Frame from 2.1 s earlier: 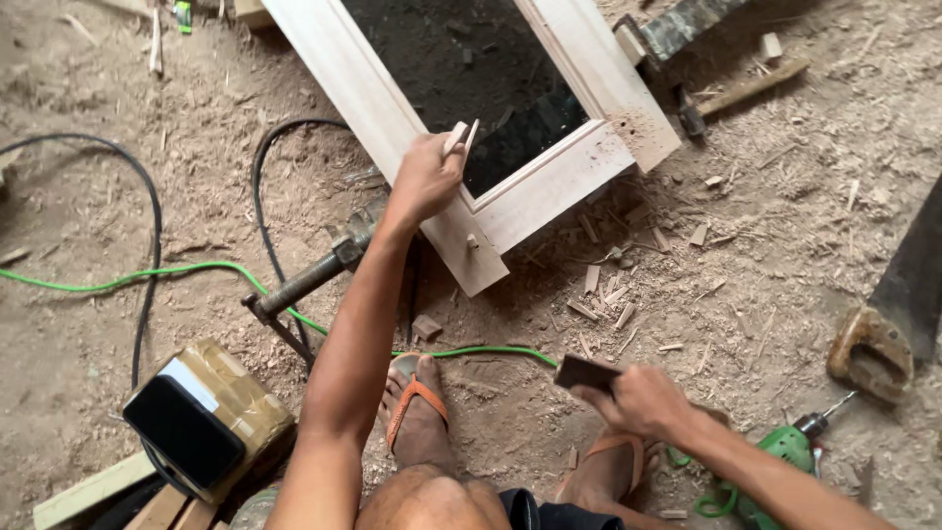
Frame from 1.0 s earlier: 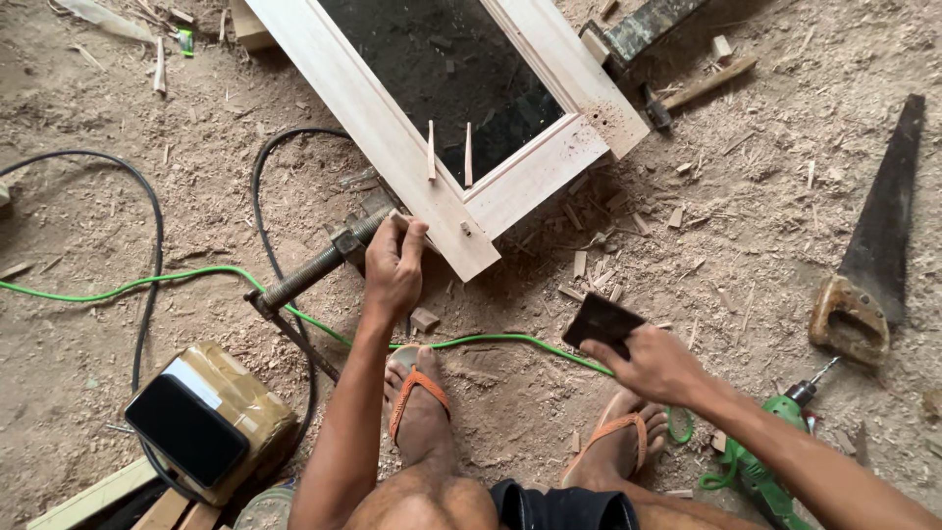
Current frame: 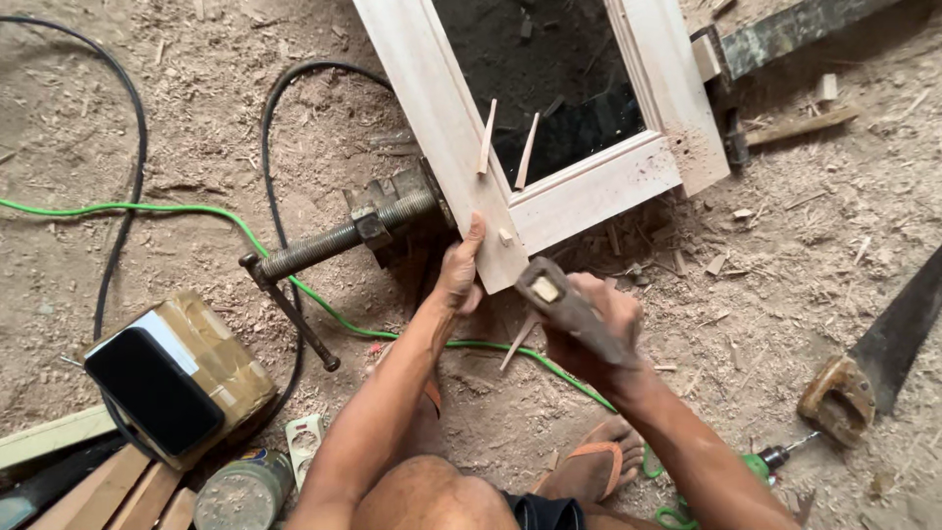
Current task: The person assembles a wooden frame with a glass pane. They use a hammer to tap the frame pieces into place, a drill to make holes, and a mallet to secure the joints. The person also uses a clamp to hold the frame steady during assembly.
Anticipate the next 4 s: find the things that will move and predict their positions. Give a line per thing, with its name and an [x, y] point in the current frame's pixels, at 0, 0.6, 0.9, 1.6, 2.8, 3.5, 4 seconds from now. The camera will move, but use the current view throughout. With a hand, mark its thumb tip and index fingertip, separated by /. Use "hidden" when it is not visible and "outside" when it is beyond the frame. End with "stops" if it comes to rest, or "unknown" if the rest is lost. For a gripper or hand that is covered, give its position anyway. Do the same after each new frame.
hatchet with wooden handle: [577, 315] [548, 276] [540, 266] [590, 366] [625, 431] stops
tapered wooden peg: [487, 137] [487, 137] [487, 137] [487, 137] [487, 137] [635, 139] [662, 142]
left hand: [476, 220]/[504, 227] [475, 226]/[499, 235] [473, 220]/[499, 227] [473, 218]/[481, 224] [487, 170]/[445, 151] [588, 143]/[583, 131] [634, 140]/[626, 132]
right hand: [533, 299]/[551, 277] [514, 274]/[544, 260] [518, 275]/[546, 251] [570, 367]/[575, 376] [601, 418]/[592, 454] [601, 423]/[588, 446] [602, 424]/[583, 451]

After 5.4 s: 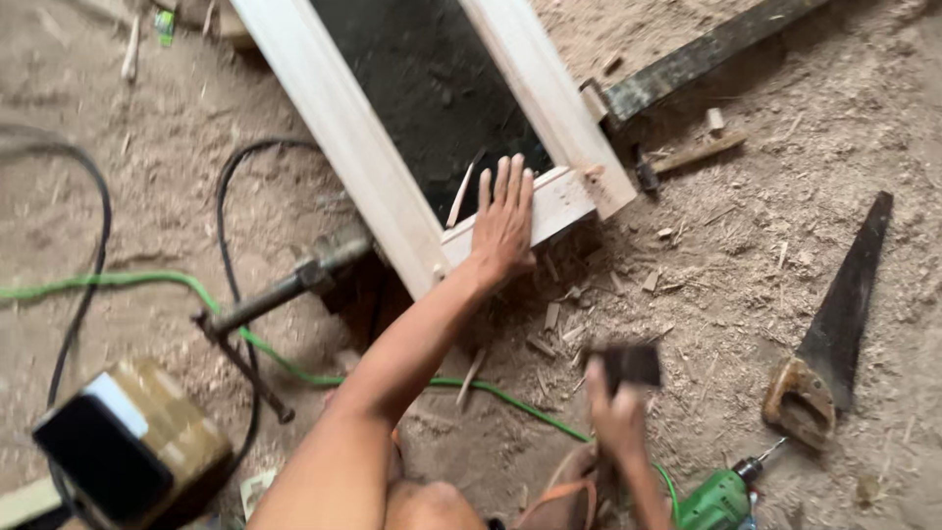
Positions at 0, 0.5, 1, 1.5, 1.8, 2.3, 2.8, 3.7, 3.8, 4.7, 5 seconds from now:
hatchet with wooden handle: [621, 377] [638, 191] [647, 249] [641, 330] [631, 346] [637, 381] [667, 282] [619, 193] [624, 197] [648, 318] [648, 318]
wooden frame with glass pane: [427, 103] [427, 103] [427, 103] [427, 103] [427, 103] [427, 103] [427, 103] [427, 103] [427, 103] [436, 110] [416, 83]
left hand: [531, 261]/[524, 171] [524, 220]/[527, 177] [526, 221]/[528, 177] [532, 245]/[525, 182] [528, 385]/[538, 378] [550, 303]/[534, 306] [564, 203]/[573, 196] [541, 198]/[561, 183] [540, 196]/[563, 183] [446, 276]/[440, 279] [393, 272]/[360, 273]
right hand: [596, 371]/[593, 384] [612, 187]/[617, 225] [618, 223]/[611, 255] [632, 301]/[614, 322] [616, 321]/[596, 343] [610, 355]/[584, 362] [639, 265]/[635, 269] [596, 198]/[613, 242] [595, 192]/[610, 217] [623, 171]/[621, 163] [595, 123]/[586, 162]

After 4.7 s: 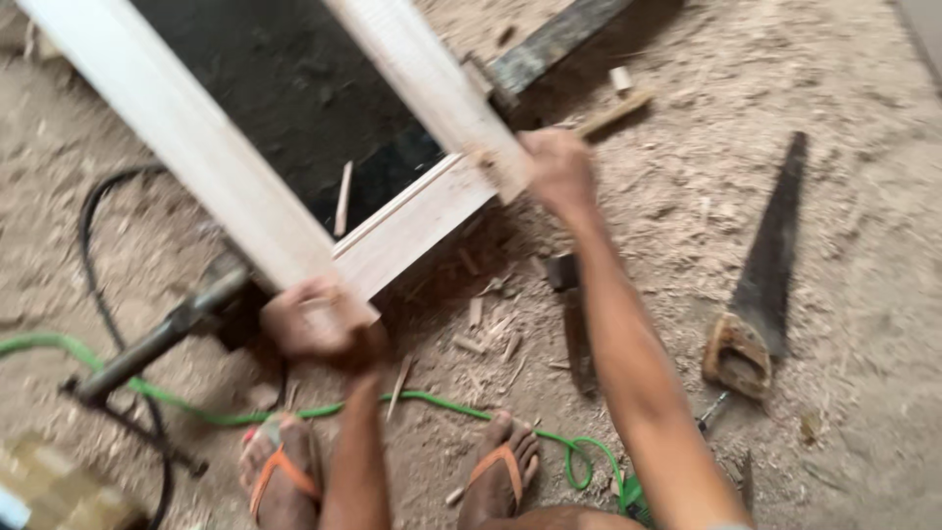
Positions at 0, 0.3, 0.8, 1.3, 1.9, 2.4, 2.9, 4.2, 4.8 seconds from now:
hatchet with wooden handle: [571, 312] [571, 312] [571, 312] [571, 312] [571, 312] [571, 312] [571, 312] [571, 312] [576, 293]
tapered wooden peg: [343, 199] [343, 199] [343, 199] [343, 199] [343, 199] [343, 199] [343, 199] [354, 296] [351, 295]
wooden frame with glass pane: [287, 110] [270, 81] [290, 115] [352, 134] [356, 136] [330, 152] [270, 153] stops
left hand: [347, 287]/[345, 291] [296, 290]/[261, 296] [312, 291]/[281, 294] [261, 328]/[264, 311] [274, 341]/[295, 314] [302, 306]/[314, 277] [319, 317]/[313, 312] [333, 279]/[367, 276] [332, 277]/[369, 269]
right hand: [521, 146]/[520, 137] [485, 98]/[491, 140] [492, 113]/[498, 146] [501, 108]/[508, 136] [505, 112]/[515, 134] [496, 113]/[506, 134] [382, 217]/[370, 202] [377, 303]/[369, 294] [554, 295]/[584, 284]

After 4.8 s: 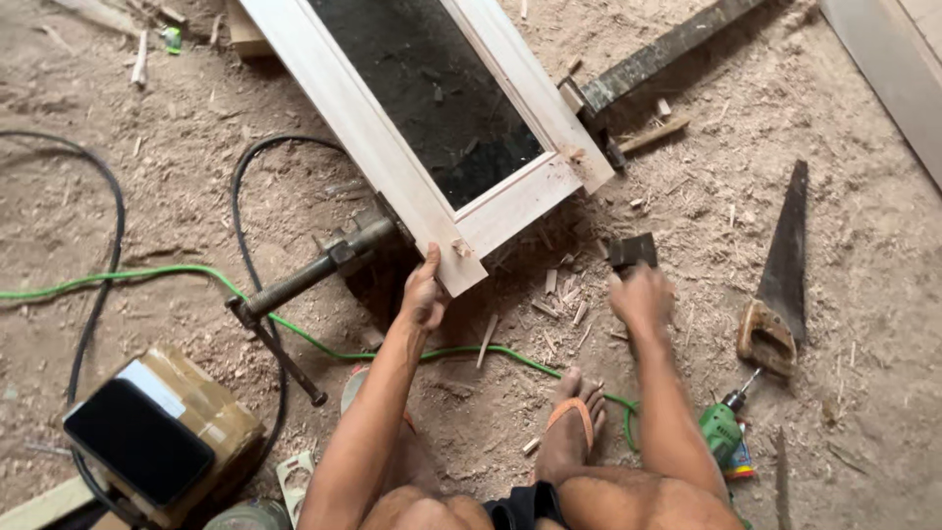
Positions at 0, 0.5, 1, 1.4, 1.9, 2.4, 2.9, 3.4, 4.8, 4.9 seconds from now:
hatchet with wooden handle: [636, 268] [629, 275] [575, 272] [500, 277] [508, 282] [502, 269] [488, 271] [498, 271] [569, 350] [566, 353]
tapered wooden peg: [487, 340] [487, 340] [487, 340] [487, 340] [487, 340] [487, 340] [487, 340] [487, 340] [594, 140] [583, 162]
left hand: [434, 240]/[459, 240] [430, 233]/[460, 231] [429, 239]/[456, 240] [427, 239]/[457, 241] [432, 238]/[458, 243] [435, 240]/[455, 241] [434, 240]/[457, 239] [431, 242]/[458, 243] [606, 140]/[601, 146] [594, 144]/[587, 143]
right hand: [611, 275]/[635, 269] [602, 270]/[610, 279] [543, 273]/[536, 281] [481, 281]/[490, 265] [489, 279]/[505, 274] [481, 268]/[498, 262] [469, 273]/[487, 265] [478, 275]/[497, 270] [547, 345]/[543, 382] [548, 347]/[545, 383]

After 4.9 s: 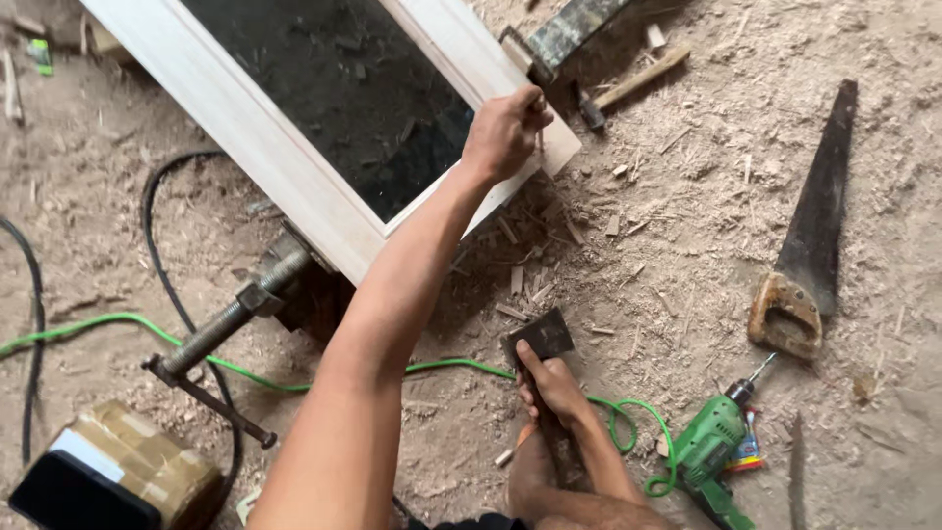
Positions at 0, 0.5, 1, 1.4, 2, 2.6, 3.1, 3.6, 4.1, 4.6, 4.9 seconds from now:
hatchet with wooden handle: [540, 356] [550, 346] [622, 173] [591, 161] [586, 145] [582, 150] [597, 163] [596, 164] [591, 149] [597, 139] [592, 133]
left hand: [553, 106]/[545, 105] [561, 120]/[562, 126] [532, 204]/[510, 97] [526, 209]/[514, 106] [529, 212]/[515, 102] [541, 193]/[514, 97] [507, 182]/[506, 124] [526, 196]/[512, 116] [512, 162]/[513, 115] stops
right hand: [524, 345]/[524, 383] [527, 335]/[527, 366] [593, 162]/[607, 148] [570, 161]/[585, 168] [561, 153]/[581, 165] [562, 159]/[582, 172] [574, 162]/[593, 173] [573, 168]/[589, 183] [572, 159]/[589, 152] [576, 154]/[592, 142] [567, 150]/[582, 180]

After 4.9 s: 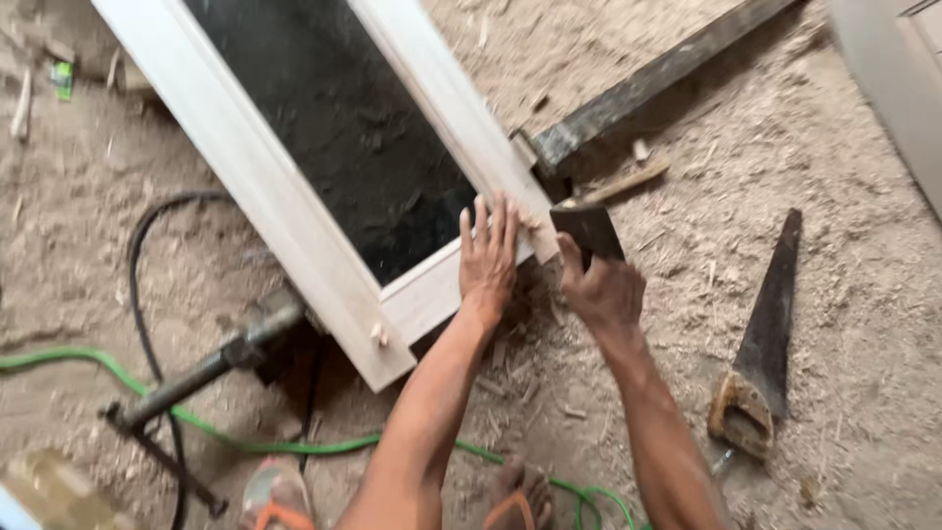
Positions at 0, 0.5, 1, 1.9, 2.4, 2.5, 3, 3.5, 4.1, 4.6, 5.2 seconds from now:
hatchet with wooden handle: [589, 238] [566, 233] [572, 215] [557, 410] stops
long metal bar clamp: [238, 350] [238, 350] [238, 350] [238, 350] [238, 350] [238, 350] [238, 350] [257, 327] [255, 337] [262, 341] [266, 340]
left hand: [504, 247]/[509, 205] [506, 247]/[509, 203] [505, 238]/[509, 195] [516, 260]/[506, 245] [255, 339]/[270, 347] [304, 394]/[323, 396] [174, 449]/[145, 436] [145, 424]/[190, 436] [157, 453]/[196, 482] [164, 462]/[212, 487] [177, 466]/[222, 486]
right hand: [560, 243]/[570, 269] [540, 247]/[569, 294] [553, 231]/[575, 261] [591, 312]/[609, 322] [529, 361]/[552, 341] [512, 379]/[542, 354] [484, 446]/[487, 422] [470, 500]/[483, 478] [528, 259]/[537, 287] [532, 221]/[550, 219] [542, 217]/[566, 221]

